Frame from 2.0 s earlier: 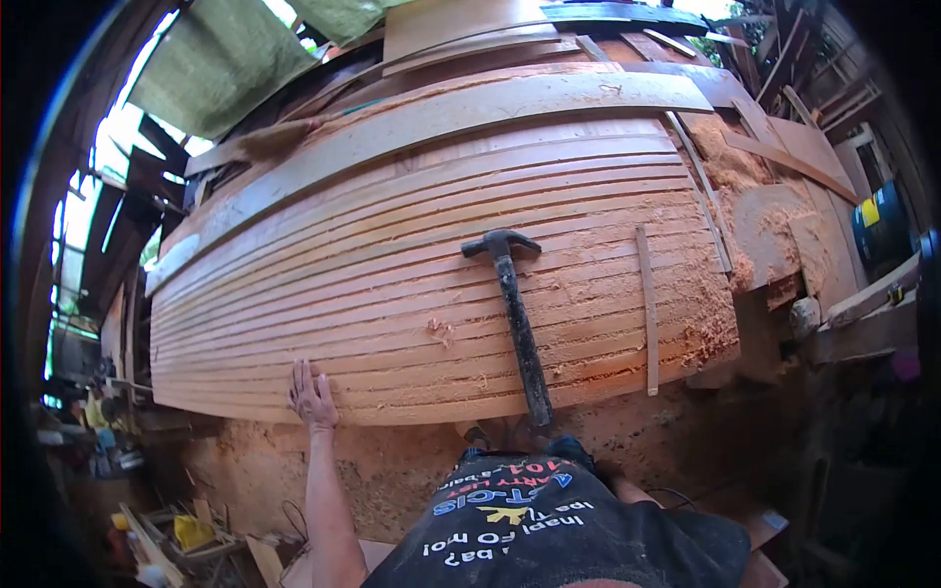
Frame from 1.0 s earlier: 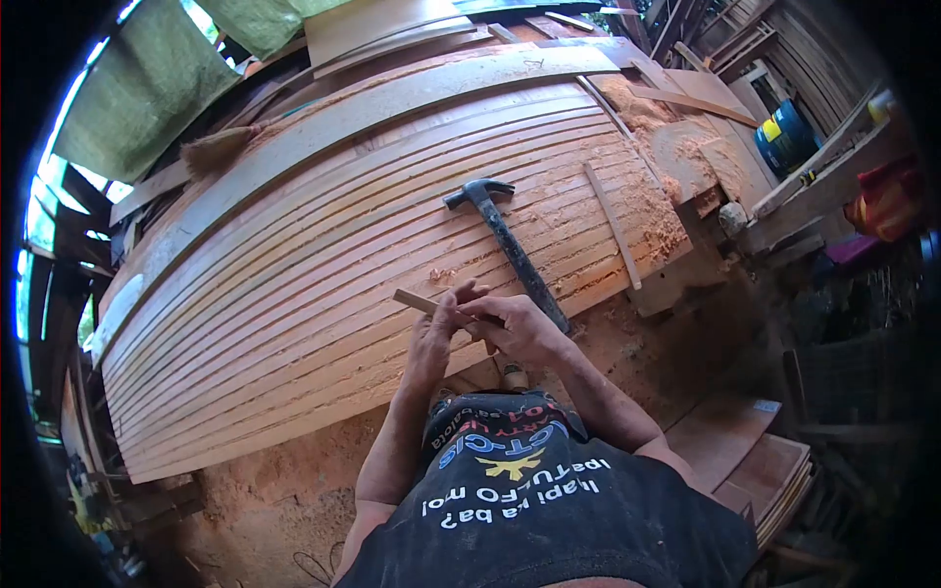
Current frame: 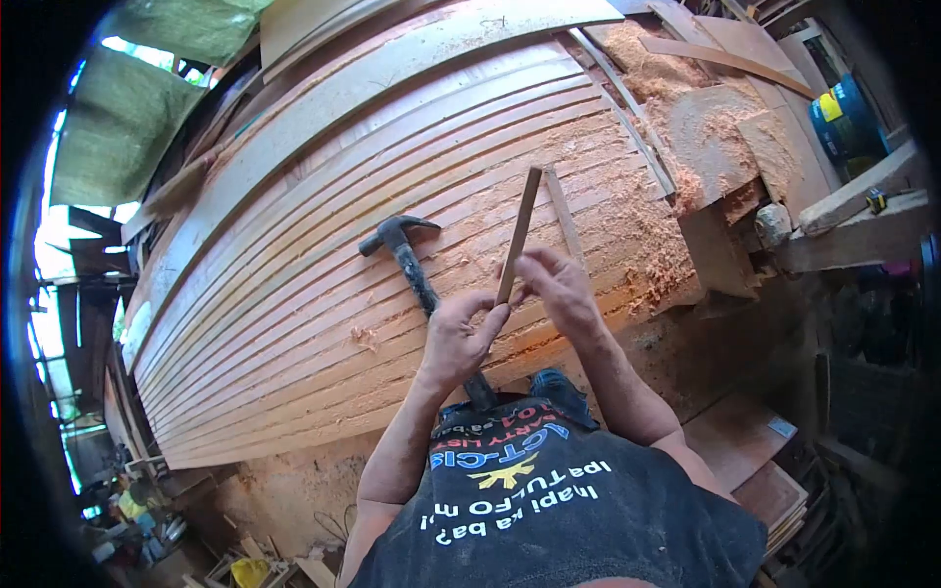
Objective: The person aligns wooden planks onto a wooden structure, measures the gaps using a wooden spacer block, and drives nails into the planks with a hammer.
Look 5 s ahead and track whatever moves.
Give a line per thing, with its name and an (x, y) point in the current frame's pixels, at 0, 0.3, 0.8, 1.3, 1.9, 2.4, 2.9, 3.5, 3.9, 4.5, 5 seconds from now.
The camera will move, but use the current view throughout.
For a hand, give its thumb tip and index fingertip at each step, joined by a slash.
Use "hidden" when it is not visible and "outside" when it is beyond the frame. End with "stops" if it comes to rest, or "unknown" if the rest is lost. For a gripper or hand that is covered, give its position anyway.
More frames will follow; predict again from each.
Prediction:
claw hammer with black handle: (422, 287) (418, 292) (378, 269) (376, 295) stops
short thin wooden spacer strip: (519, 235) (575, 194) (583, 170) (549, 177) (553, 173) (548, 161) (596, 118) (570, 71) (563, 69) (568, 75) (572, 79)
long pale whitish plank: (276, 150) (276, 150) (276, 150) (276, 150) (276, 150) (276, 150) (276, 150) (317, 100) (330, 96) (334, 101) (337, 105)
left hand: (501, 321)/(496, 300) (451, 311)/(448, 283) (410, 264)/(410, 244) (514, 149)/(507, 130) (506, 138)/(518, 138) (503, 132)/(509, 130) (544, 134)/(541, 133) (434, 61)/(403, 43) (426, 61)/(392, 39) (428, 71)/(402, 42) (429, 70)/(396, 45)
right hand: (530, 253)/(516, 249) (582, 195)/(570, 189) (592, 181)/(586, 171) (577, 182)/(557, 184) (580, 181)/(561, 187) (571, 186)/(563, 170) (587, 121)/(577, 117) (574, 77)/(577, 75) (572, 76)/(577, 77) (572, 79)/(576, 81) (576, 82)/(578, 83)

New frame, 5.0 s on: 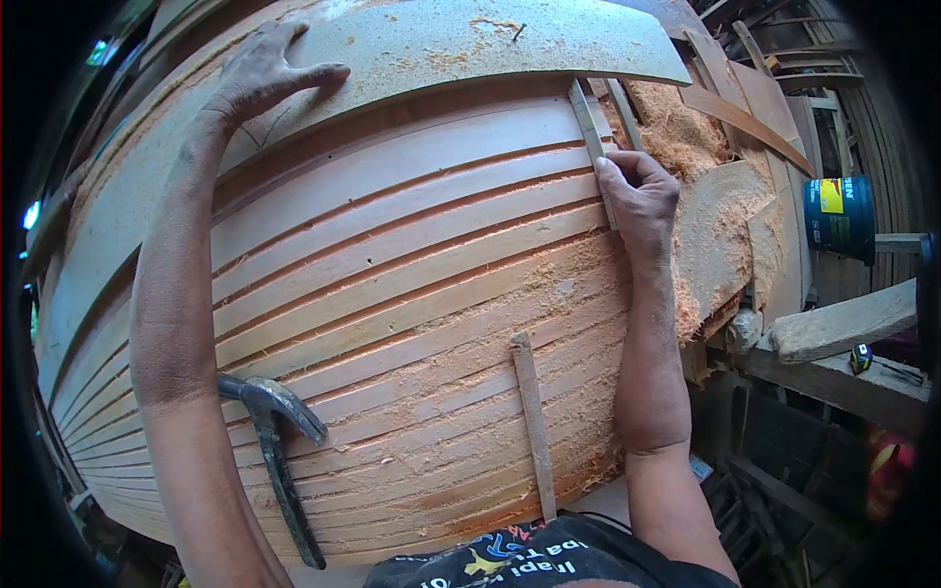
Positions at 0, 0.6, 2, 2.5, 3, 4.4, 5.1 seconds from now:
long pale whitish plank: (176, 154) (170, 161) (170, 156) (168, 158) (168, 158) (167, 174) (151, 169)
left hand: (341, 81)/(298, 22) (331, 79)/(293, 26) (344, 82)/(299, 29) (342, 81)/(297, 28) (344, 83)/(299, 30) (356, 54)/(298, 27) (271, 107)/(256, 71)

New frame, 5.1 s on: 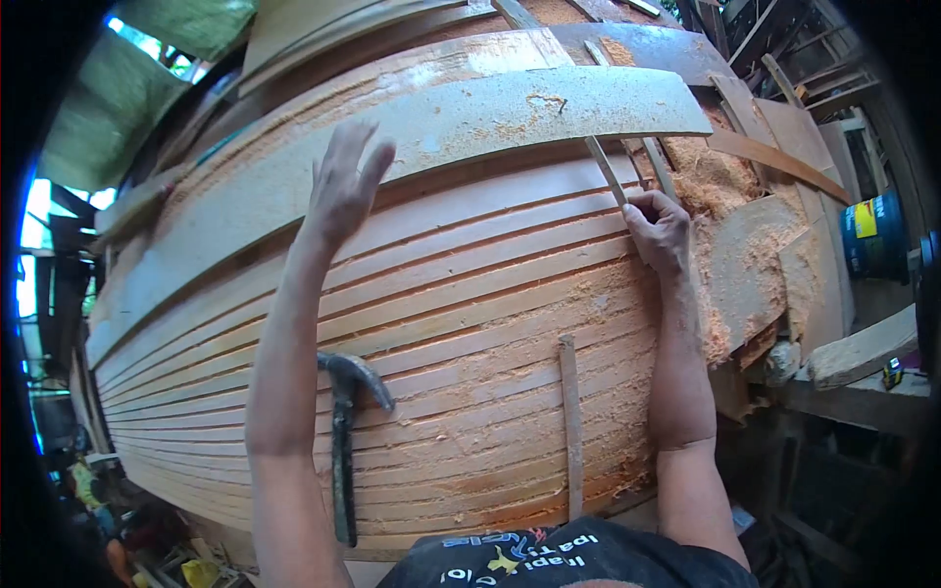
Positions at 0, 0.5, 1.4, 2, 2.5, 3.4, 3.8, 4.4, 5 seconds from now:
claw hammer with black handle: (341, 437) (341, 437) (356, 451) (301, 437) (188, 455) (143, 418) (145, 421) (140, 437) (132, 462)
short thin wooden spacer strip: (616, 187) (575, 221) (242, 574) (363, 586) (284, 585) (234, 559) (158, 518) (118, 465) (88, 408)
left hand: (390, 152)/(372, 124) (359, 506)/(321, 477) (233, 570)/(239, 562) (360, 583)/(371, 585) (283, 585)/(293, 585) (230, 555)/(236, 557) (157, 516)/(160, 514) (116, 464)/(118, 461) (86, 404)/(88, 405)
right hand: (627, 207)/(628, 205) (598, 247)/(597, 238) (302, 465)/(300, 427) (255, 446)/(267, 453) (165, 464)/(164, 455) (127, 423)/(124, 406) (124, 417)/(125, 404) (125, 432)/(126, 426) (127, 469)/(128, 465)

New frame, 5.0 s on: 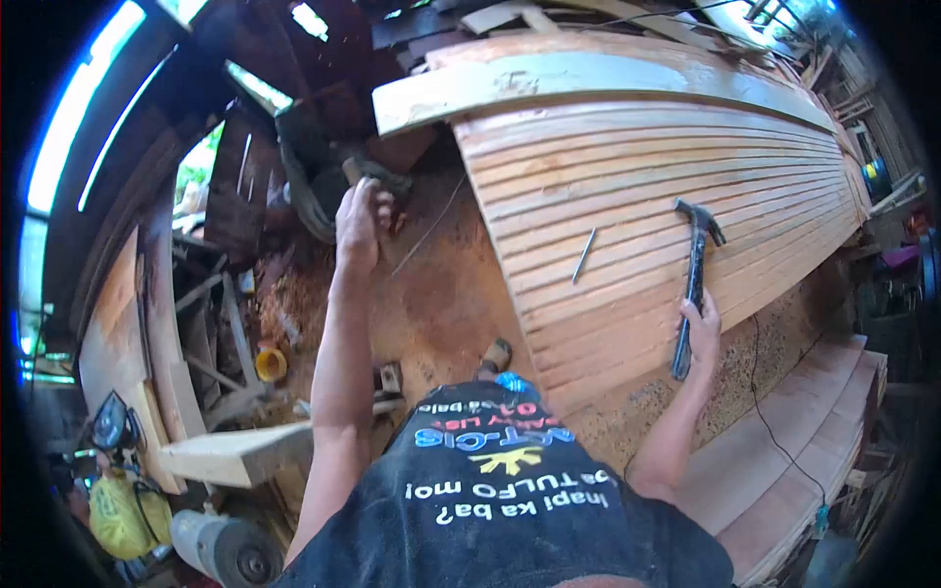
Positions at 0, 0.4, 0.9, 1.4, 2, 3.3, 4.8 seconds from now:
short thin wooden spacer strip: (365, 203) (541, 222) (613, 230) (583, 177) (510, 124) (517, 131) (517, 129)
long pale whitish plank: (706, 82) (706, 82) (706, 82) (706, 82) (628, 44) (625, 51) (637, 54)
left hand: (369, 181)/(376, 190) (542, 229)/(553, 221) (619, 125)/(611, 98) (461, 143)/(457, 122) (388, 101)/(401, 107) (391, 117)/(403, 121) (415, 86)/(410, 92)
right hand: (685, 301)/(688, 288) (623, 263)/(630, 244) (614, 240)/(617, 235) (581, 190)/(589, 183) (519, 137)/(526, 134) (530, 145)/(532, 142) (526, 145)/(530, 141)

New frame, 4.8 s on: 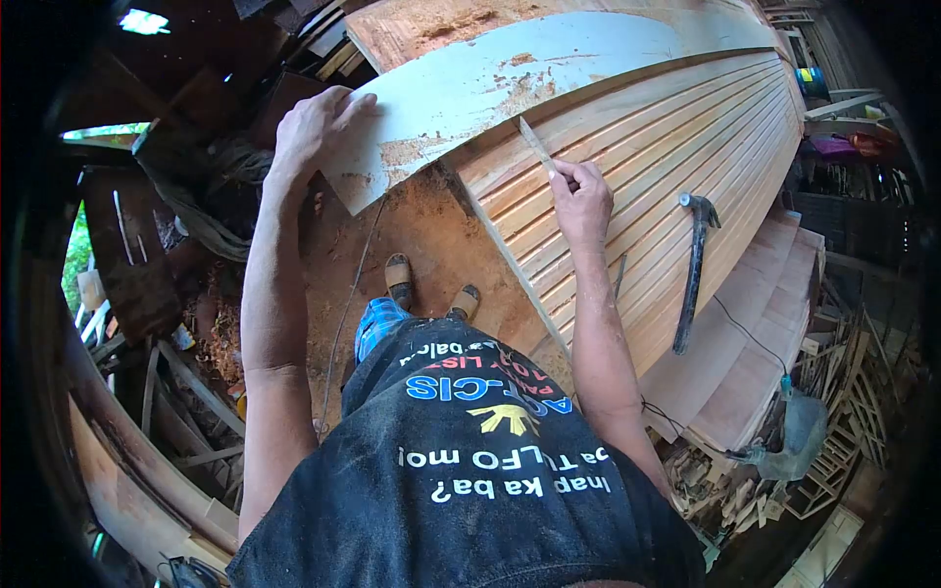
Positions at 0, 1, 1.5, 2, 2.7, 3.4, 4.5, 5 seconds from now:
claw hammer with black handle: (695, 265) (695, 265) (695, 265) (695, 265) (695, 265) (696, 261) (600, 146) (572, 142)
short thin wooden spacer strip: (544, 154) (544, 156) (544, 154) (543, 153) (543, 151) (560, 171) stops
left hand: (368, 98)/(349, 100) (415, 77)/(377, 92) (415, 76)/(378, 93) (414, 76)/(379, 90) (414, 75)/(377, 88) (411, 72)/(374, 90) (414, 69)/(376, 89) (418, 77)/(378, 96)
right hand: (555, 174)/(556, 166) (553, 174)/(554, 165) (555, 174)/(554, 165) (554, 174)/(553, 164) (553, 173)/(554, 164) (692, 230)/(700, 227) (596, 138)/(618, 109) (567, 142)/(587, 113)

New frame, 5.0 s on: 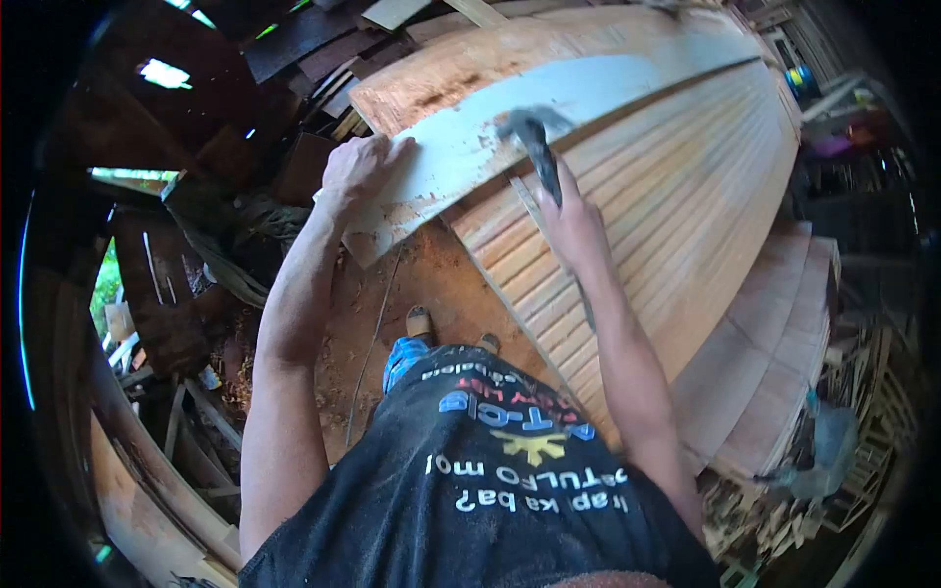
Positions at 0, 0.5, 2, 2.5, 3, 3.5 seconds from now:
claw hammer with black handle: (556, 191) (599, 204) (593, 481) (617, 463) (632, 463) hidden
short thin wooden spacer strip: (535, 215) (535, 215) (600, 261) (550, 239) (571, 253) (691, 207)
left hand: (411, 146)/(381, 164) (409, 146)/(381, 161) (594, 267)/(597, 257) (559, 241)/(550, 227) (579, 253)/(575, 248) (697, 212)/(698, 201)
right hand: (544, 193)/(560, 163) (586, 199)/(598, 175) (585, 471)/(587, 470) (605, 456)/(607, 458) (620, 456)/(620, 458) (664, 440)/(662, 444)

